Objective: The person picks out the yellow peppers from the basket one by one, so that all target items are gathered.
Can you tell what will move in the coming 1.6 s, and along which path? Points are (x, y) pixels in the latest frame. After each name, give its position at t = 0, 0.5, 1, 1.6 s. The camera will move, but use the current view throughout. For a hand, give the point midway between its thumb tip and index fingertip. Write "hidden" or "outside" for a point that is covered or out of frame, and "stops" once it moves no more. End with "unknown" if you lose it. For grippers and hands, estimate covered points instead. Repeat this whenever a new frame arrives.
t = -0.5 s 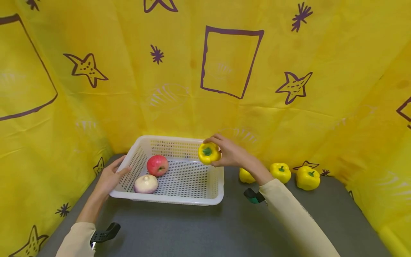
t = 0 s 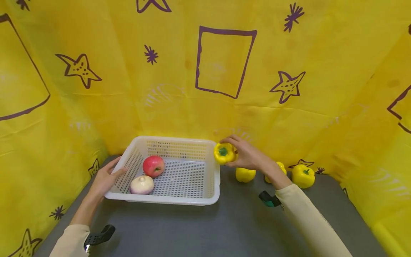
yellow bell pepper: (225, 153) (241, 153) (272, 152) (314, 154)
right hand: (221, 155) (239, 155) (269, 153) (313, 156)

